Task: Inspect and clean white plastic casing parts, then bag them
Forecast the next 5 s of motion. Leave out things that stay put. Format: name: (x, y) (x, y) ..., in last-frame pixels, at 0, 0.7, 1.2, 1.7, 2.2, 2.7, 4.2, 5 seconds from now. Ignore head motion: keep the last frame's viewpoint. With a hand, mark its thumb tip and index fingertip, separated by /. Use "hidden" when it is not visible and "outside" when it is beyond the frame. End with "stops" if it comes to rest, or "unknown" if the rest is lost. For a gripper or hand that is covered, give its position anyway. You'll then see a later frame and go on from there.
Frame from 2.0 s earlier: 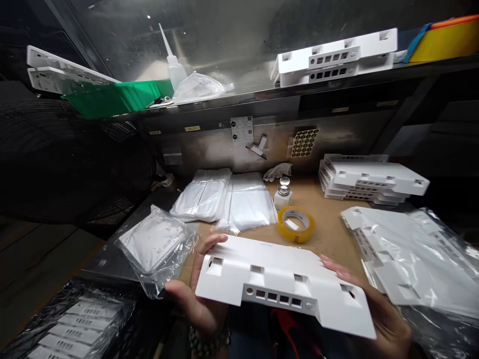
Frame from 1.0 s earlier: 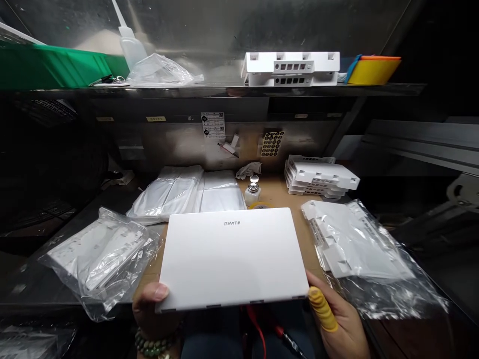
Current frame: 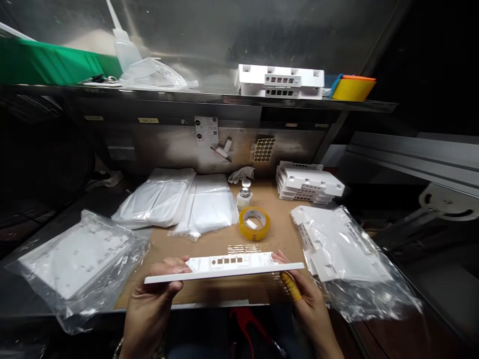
white plastic casing panel: (225, 269) (182, 240) (203, 243) (205, 243) stops
small white cleaning wipe: (252, 223) (249, 222) (244, 185) (241, 184) (214, 231) (205, 240) (227, 213) (210, 235)
left hand: (179, 277)/(176, 277) (174, 262)/(169, 258) (201, 261)/(201, 249) (203, 262)/(205, 248) stops
right hand: (284, 279)/(276, 264) (248, 220)/(250, 218) (250, 192)/(250, 186) (241, 191)/(244, 188) (221, 230)/(219, 229) (216, 238)/(212, 239) (236, 211)/(232, 213) (216, 238)/(211, 240)

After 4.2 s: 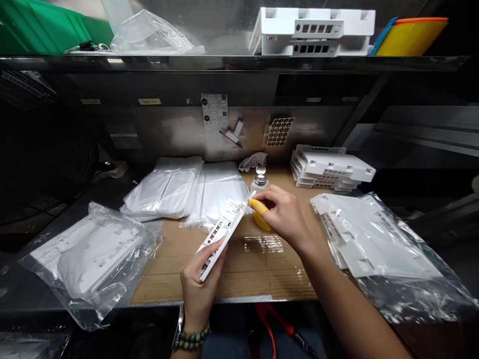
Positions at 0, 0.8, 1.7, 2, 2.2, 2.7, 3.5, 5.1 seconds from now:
white plastic casing panel: (225, 236) (225, 233) (225, 241) (237, 230) (229, 242) (226, 244) (220, 239) hidden
small white cleaning wipe: (248, 202) (232, 228) (246, 230) (269, 247) (263, 261) (208, 313) (215, 292) (281, 203)
left hand: (224, 254)/(224, 242) (223, 254)/(225, 242) (217, 264)/(225, 252) unknown
right hand: (256, 201)/(252, 202) (237, 232)/(231, 234) (251, 231)/(248, 235) (270, 256)/(267, 242) (270, 275)/(264, 260) (222, 311)/(212, 305) (227, 290)/(219, 296) (293, 208)/(284, 202)

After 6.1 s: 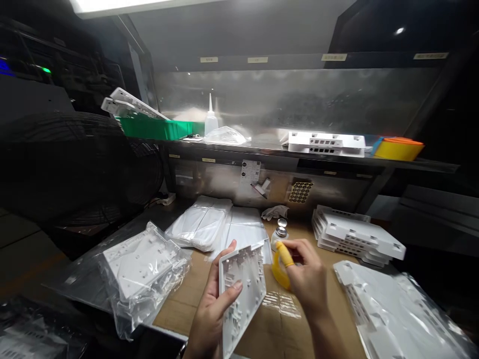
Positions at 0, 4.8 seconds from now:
white plastic casing panel: (243, 292) (322, 322)
left hand: (238, 278)/(223, 247) (251, 247)/(244, 247)
right hand: (284, 249)/(280, 247) outside

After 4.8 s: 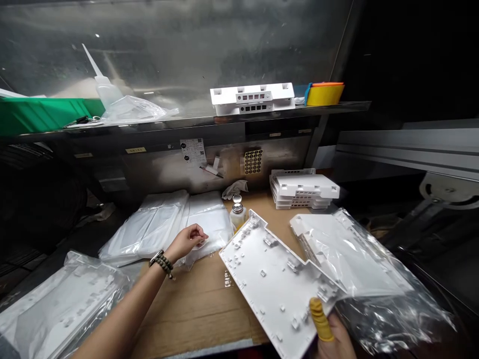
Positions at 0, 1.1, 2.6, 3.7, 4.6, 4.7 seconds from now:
white plastic casing panel: (277, 282) (239, 271) (246, 291) (342, 240) (338, 255) (340, 262)
stack of bagged white casings: (356, 261) (356, 261) (356, 261) (356, 261) (356, 287) (356, 293)
left hand: (209, 236)/(202, 238) (197, 228)/(212, 235) (198, 246)/(226, 230) (292, 303)/(285, 280) (326, 253)/(303, 237) (324, 253)/(301, 237)
right hand: (311, 304)/(302, 307) (251, 290)/(245, 281) (265, 307)/(261, 281) (378, 286)/(361, 266) unknown

